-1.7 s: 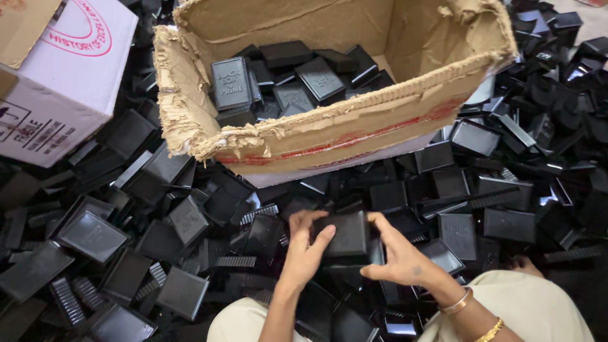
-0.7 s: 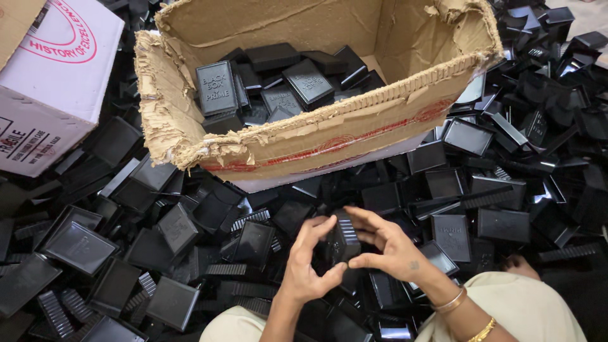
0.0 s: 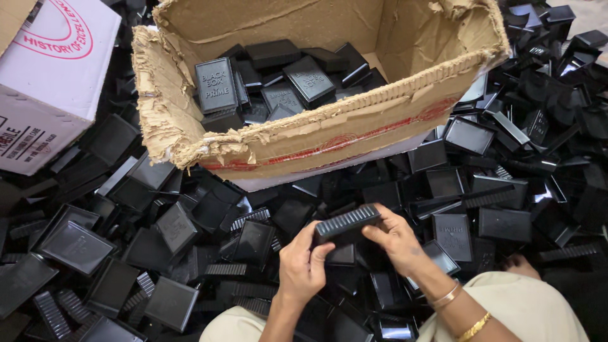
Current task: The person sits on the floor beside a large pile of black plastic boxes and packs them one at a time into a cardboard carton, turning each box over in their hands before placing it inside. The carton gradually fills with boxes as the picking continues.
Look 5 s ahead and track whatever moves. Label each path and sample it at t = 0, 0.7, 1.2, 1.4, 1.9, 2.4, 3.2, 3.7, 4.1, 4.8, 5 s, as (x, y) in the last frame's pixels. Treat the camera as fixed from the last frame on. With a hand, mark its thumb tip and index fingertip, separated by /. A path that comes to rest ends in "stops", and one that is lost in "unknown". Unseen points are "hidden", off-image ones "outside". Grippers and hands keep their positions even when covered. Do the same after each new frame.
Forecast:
black plastic box: (347, 225) (290, 48) (315, 51) stops
black plastic box: hidden hidden hidden hidden (288, 219) (322, 222) (353, 228) (327, 222) (206, 89) (253, 68) (253, 68)
left hand: (329, 240)/(322, 221) (339, 232)/(344, 210) (336, 273)/(339, 222) (337, 282)/(345, 225) (300, 242)/(268, 186) (321, 243)/(293, 217) (357, 258)/(342, 215) (322, 239)/(314, 221) (233, 150)/(212, 122) (341, 239)/(341, 223) (312, 237)/(311, 234)
right hand: (360, 230)/(353, 211) (377, 258)/(369, 239) (356, 267)/(355, 231) (352, 273)/(347, 239) (358, 249)/(354, 200) (361, 233)/(370, 181) (371, 232)/(380, 177) (353, 225)/(349, 200) (402, 184)/(414, 160) (407, 177)/(408, 156) (411, 175)/(405, 139)

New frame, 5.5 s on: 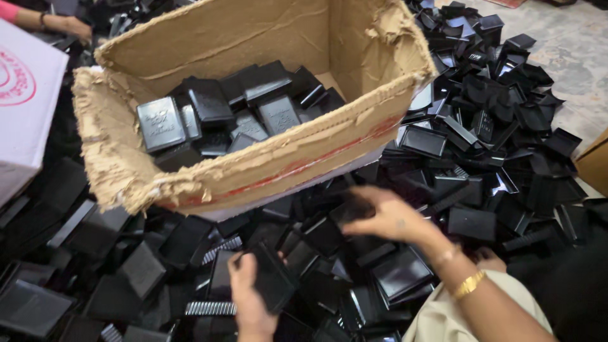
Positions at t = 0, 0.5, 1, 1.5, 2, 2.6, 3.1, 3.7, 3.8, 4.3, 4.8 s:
black plastic box: (269, 278) (314, 257) (310, 260) (315, 261) (317, 245) (196, 80) (233, 121) stops
black plastic box: hidden hidden hidden hidden hidden hidden (366, 202) (343, 251) (340, 247) (334, 247) (350, 249)
left hand: (248, 259)/(261, 251) (326, 273)/(303, 249) (320, 274)/(300, 252) (328, 280)/(309, 253) (309, 265)/(298, 245) (259, 191)/(256, 187) (359, 286)/(338, 243) (334, 267)/(320, 238) (342, 265)/(324, 237) (351, 276)/(322, 235) (348, 278)/(334, 250)
right hand: (349, 232)/(352, 190) (334, 275)/(313, 238) (329, 282)/(311, 235) (331, 282)/(311, 237) (332, 244)/(321, 228) (346, 253)/(353, 231) (380, 190)/(376, 190) (356, 206)/(341, 215) (354, 213)/(334, 220) (348, 238)/(331, 215) (381, 198)/(357, 223)

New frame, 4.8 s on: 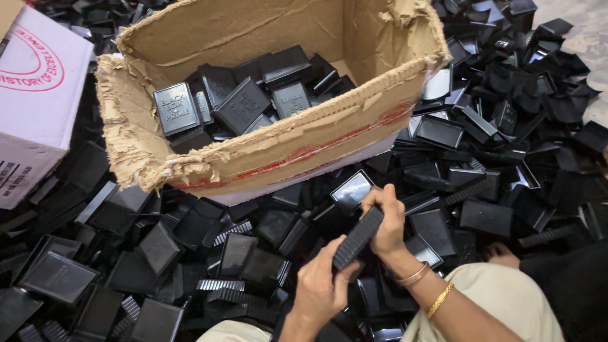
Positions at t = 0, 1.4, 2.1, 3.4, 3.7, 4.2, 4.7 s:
black plastic box: (358, 237) (221, 94) (221, 94) (221, 94) hidden hidden hidden
black plastic box: hidden hidden (325, 239) (307, 214) (225, 46) (204, 100) (204, 100)
left hand: (354, 266)/(342, 238) (304, 228)/(307, 217) (328, 262)/(312, 231) (292, 230)/(281, 210) (230, 163)/(204, 131) (320, 263)/(322, 242) (259, 243)/(256, 226)
right hand: (392, 188)/(367, 212) (355, 221)/(352, 184) (330, 274)/(317, 222) (338, 224)/(336, 199) (338, 228)/(337, 197) (331, 246)/(325, 225) (316, 244)/(321, 220)

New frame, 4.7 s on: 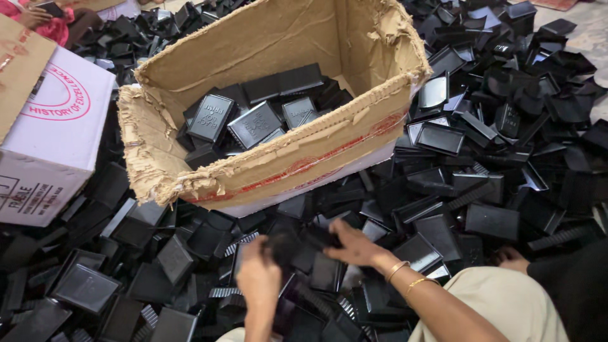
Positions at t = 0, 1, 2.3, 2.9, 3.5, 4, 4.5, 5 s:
black plastic box: (283, 247) (299, 232) (262, 90) stops
black plastic box: hidden hidden hidden (374, 187) (338, 230) (332, 235) (328, 236) (323, 221)
left hand: (269, 252)/(266, 237) (317, 261)/(304, 231) (326, 235)/(329, 228) (376, 267)/(359, 268) (338, 251)/(323, 228) (338, 255)/(325, 223) (344, 260)/(314, 226) (309, 241)/(296, 223)
right hand: (324, 253)/(329, 229) (322, 255)/(313, 206) (359, 273)/(366, 249) (372, 195)/(376, 175) (345, 221)/(336, 203) (344, 241)/(332, 202) (343, 221)/(333, 196) (346, 229)/(341, 212)

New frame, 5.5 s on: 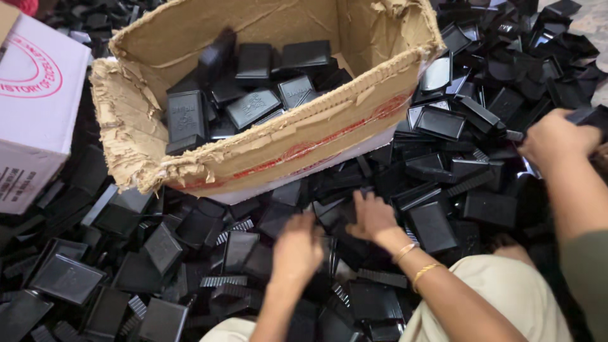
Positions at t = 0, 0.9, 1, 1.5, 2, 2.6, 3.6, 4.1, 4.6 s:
black plastic box: (218, 57) (241, 85) (241, 85) (241, 85) (241, 85) hidden hidden hidden hidden
black plastic box: hidden (317, 221) (324, 225) (327, 211) (201, 174) (211, 113) stops
black plastic box: hidden hidden hidden hidden hidden hidden (329, 227) (324, 208) (193, 60)
left hand: (321, 230)/(313, 214) (320, 239)/(298, 224) (334, 243)/(310, 222) (322, 235)/(307, 215) (196, 199)/(166, 180) (314, 236)/(313, 213) (344, 251)/(319, 210) (308, 226)/(295, 207) (269, 201)/(264, 191)
right hand: (348, 230)/(359, 193) (333, 229)/(324, 186) (338, 227)/(328, 179) (343, 213)/(334, 178) (345, 245)/(341, 223) (358, 219)/(351, 182) (338, 222)/(335, 174) (342, 204)/(336, 193) (346, 279)/(327, 260)

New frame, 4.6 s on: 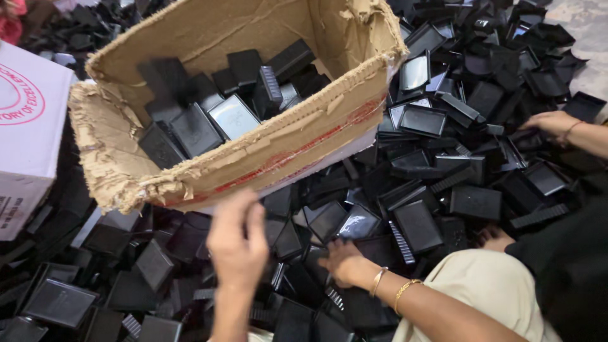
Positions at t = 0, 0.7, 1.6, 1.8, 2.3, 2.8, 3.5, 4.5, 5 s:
black plastic box: (166, 79) (229, 114) stops
black plastic box: hidden (279, 240) (249, 237) (251, 236) (308, 239) (310, 236) (305, 222) (180, 95) (180, 95)
left hand: (256, 210)/(250, 201) (295, 250)/(261, 223) (271, 243)/(233, 227) (270, 244)/(233, 226) (323, 251)/(295, 220) (324, 254)/(294, 222) (298, 243)/(288, 229) (296, 209)/(274, 195) (253, 241)/(234, 240)
right hand: (343, 280)/(323, 263) (321, 275)/(321, 253) (390, 200)/(391, 194) (389, 215)/(387, 198) (329, 237)/(332, 226) (327, 242)/(320, 211) (324, 220)/(320, 201) (334, 215)/(335, 189) (333, 244)/(322, 227)

